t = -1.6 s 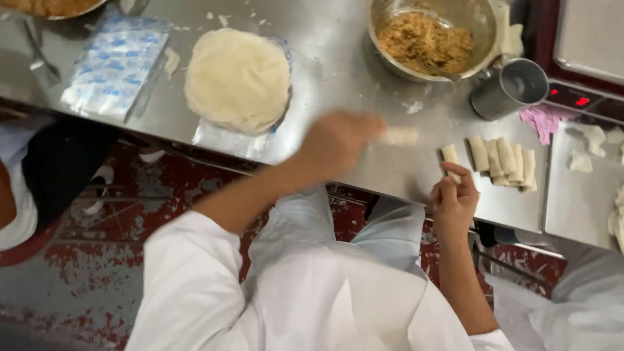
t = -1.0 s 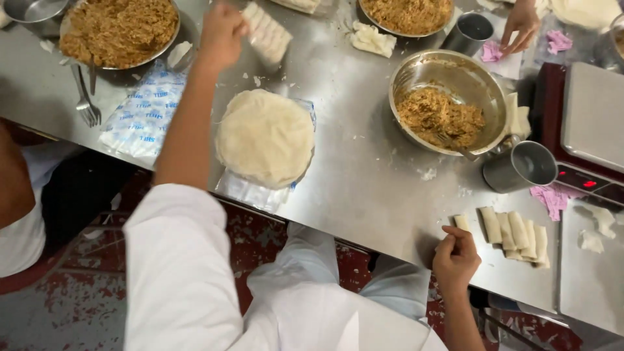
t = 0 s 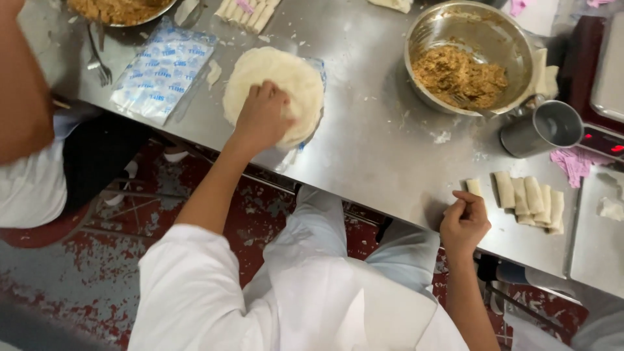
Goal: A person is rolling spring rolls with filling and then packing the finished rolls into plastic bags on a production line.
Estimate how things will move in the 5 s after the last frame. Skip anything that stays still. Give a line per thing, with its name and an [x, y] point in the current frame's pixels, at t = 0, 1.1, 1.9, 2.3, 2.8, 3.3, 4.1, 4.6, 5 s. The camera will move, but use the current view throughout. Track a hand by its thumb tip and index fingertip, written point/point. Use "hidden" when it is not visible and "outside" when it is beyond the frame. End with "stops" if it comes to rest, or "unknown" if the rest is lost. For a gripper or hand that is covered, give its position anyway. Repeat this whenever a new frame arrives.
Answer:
metal fork: [474, 107] [474, 107] [474, 107] [474, 107] [474, 107] [474, 107] [474, 107] [502, 93] [475, 86]
spring roll wrapper: hidden [278, 96] [278, 93] [275, 96] [267, 87] [386, 175] [410, 192] stops
left hand: [294, 122]/[285, 107] [277, 91]/[273, 94] [295, 119]/[290, 119] [287, 119]/[285, 120] [249, 80]/[259, 80] [419, 182]/[414, 188] [396, 210]/[389, 174] [394, 226]/[399, 184] [391, 226]/[400, 187]
right hand: [464, 202]/[455, 198] [464, 202]/[455, 198] [464, 202]/[455, 198] [463, 202]/[453, 198] [464, 202]/[454, 195] [521, 141]/[542, 133] [401, 169]/[399, 155] [520, 91]/[514, 93] [479, 81]/[473, 90]

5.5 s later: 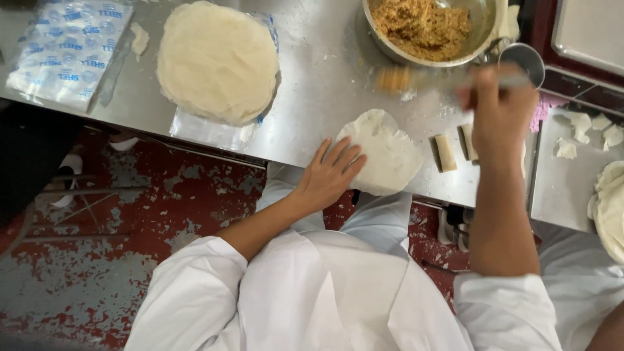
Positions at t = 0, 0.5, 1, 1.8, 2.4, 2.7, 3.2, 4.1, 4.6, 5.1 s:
metal fork: [449, 81] [454, 173] [457, 76] [405, 53] stops
spring roll wrapper: [378, 151] [378, 152] [386, 146] [384, 147] [388, 149] [387, 143] [389, 143] [388, 133] [388, 124] [388, 122]
left hand: [346, 165]/[363, 159] [355, 177]/[351, 180] [366, 145]/[362, 139] [356, 157]/[350, 160] [341, 156]/[351, 150] [359, 154]/[369, 153] [376, 165]/[381, 157] [374, 138]/[373, 138] [363, 122]/[372, 121] [372, 113]/[371, 117]
right hand: [482, 74]/[464, 97] [469, 168]/[459, 171] [472, 91]/[465, 75] [395, 171]/[403, 175] [403, 175]/[402, 164] [386, 164]/[392, 156] [382, 168]/[380, 159] [391, 140]/[392, 138] [394, 123]/[400, 127] [387, 121]/[388, 114]

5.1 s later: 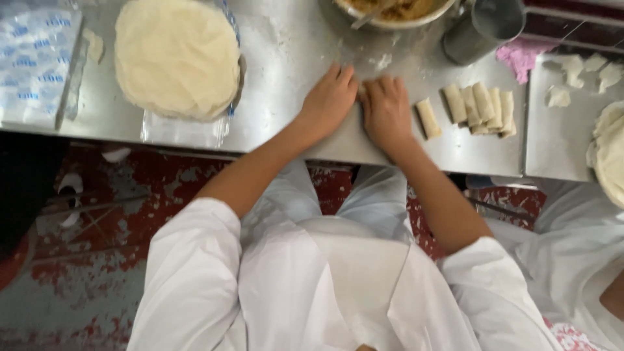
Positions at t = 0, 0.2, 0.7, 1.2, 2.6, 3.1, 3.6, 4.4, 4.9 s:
metal fork: [369, 17] [369, 17] [369, 17] [369, 17] [369, 17] [369, 17] [369, 17] outside outside
spring roll wrapper: [361, 92] [356, 136] [351, 138] [447, 106] [454, 101] stops
spring roll wrapper: hidden hidden hidden hidden [358, 143] [350, 117] [347, 122] stops
left hand: [347, 85]/[347, 89] [353, 134]/[347, 133] [345, 141]/[352, 127] [251, 77]/[245, 60] [346, 109]/[343, 96] [363, 161]/[362, 157] [338, 162]/[351, 150] [327, 159]/[350, 150] [326, 158]/[350, 151]
right hand: [363, 91]/[363, 84] [359, 139]/[362, 131] [357, 153]/[358, 130] [439, 110]/[454, 107] [385, 107]/[384, 99] [453, 42]/[480, 22] [342, 104]/[339, 84] outside outside

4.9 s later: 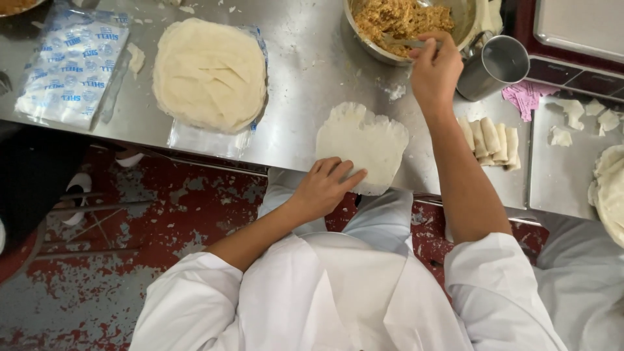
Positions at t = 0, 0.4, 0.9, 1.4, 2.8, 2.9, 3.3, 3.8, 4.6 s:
metal fork: [408, 43] [430, 101] [434, 158] [444, 76] [419, 59] stops
spring roll wrapper: [362, 146] [363, 148] [362, 145] [367, 139] [365, 141] [368, 140] [364, 135] [365, 136] [365, 127]
left hand: [339, 178]/[363, 173] [343, 178]/[345, 183] [350, 180]/[342, 186] [356, 154]/[352, 154] [332, 159]/[340, 150] [327, 154]/[335, 150] [348, 154]/[360, 153] [352, 160]/[361, 150] [355, 136]/[357, 135]
right hand: [434, 40]/[421, 39] [472, 89]/[457, 95] [467, 151]/[455, 156] [456, 118]/[448, 98] [381, 172]/[381, 157] [395, 164]/[393, 156] [361, 159]/[364, 153] [368, 163]/[373, 156] [370, 138]/[371, 133]

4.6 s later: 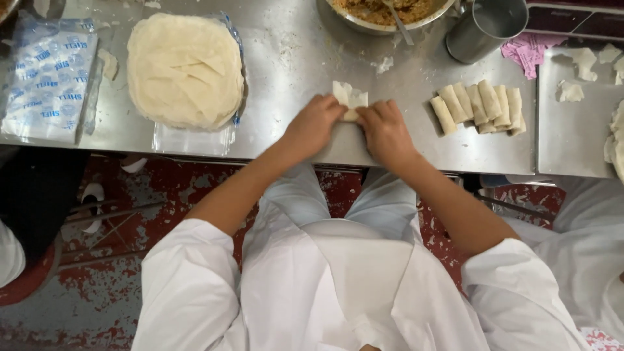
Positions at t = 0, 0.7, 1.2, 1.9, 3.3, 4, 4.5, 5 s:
spring roll wrapper: [350, 106] [346, 93] [349, 97] [346, 148] [462, 104] stops
spring roll wrapper: hidden hidden hidden hidden [273, 83] [381, 105] [351, 129] [349, 131]
left hand: [342, 118]/[344, 116] [336, 87]/[341, 85] [344, 93]/[338, 95] [342, 149]/[346, 142] [229, 64]/[234, 56] [348, 95]/[347, 92] [338, 164]/[349, 163] [344, 161]/[320, 126]
right hand: [357, 117]/[358, 112] [356, 84]/[367, 90] [354, 101]/[359, 93] [364, 157]/[367, 141] [381, 123]/[380, 94] [419, 92]/[417, 84] [457, 41]/[477, 22] [347, 122]/[348, 99]

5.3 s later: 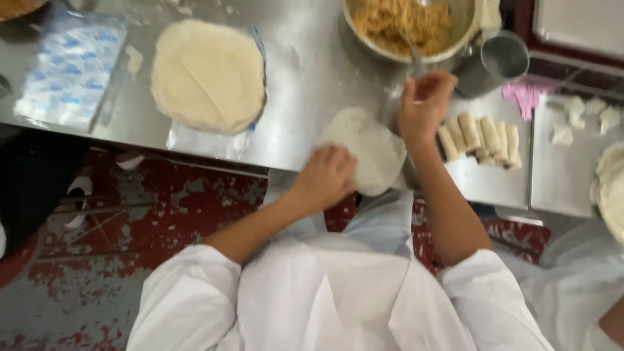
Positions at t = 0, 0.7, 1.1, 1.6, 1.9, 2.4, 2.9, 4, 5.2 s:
metal fork: [412, 53] [408, 20] [429, 49] [460, 109] [424, 61] stops
spring roll wrapper: [363, 150] [363, 145] [363, 145] [367, 140] [367, 133] [365, 139] [367, 137] [363, 131] [365, 118]
left hand: [351, 176]/[350, 155] [344, 166]/[356, 166] [345, 166]/[349, 175] [357, 162]/[353, 161] [360, 134]/[358, 129] [350, 158]/[350, 156] [337, 161]/[342, 147] [355, 153]/[363, 140] [358, 117]/[359, 117]
right hand: [407, 77]/[420, 72] [421, 15]/[413, 20] [484, 39]/[459, 48] [467, 102]/[458, 122] [389, 111]/[393, 109] [371, 168]/[376, 161] [375, 173]/[381, 152] [371, 155]/[374, 146] [371, 119]/[378, 118]

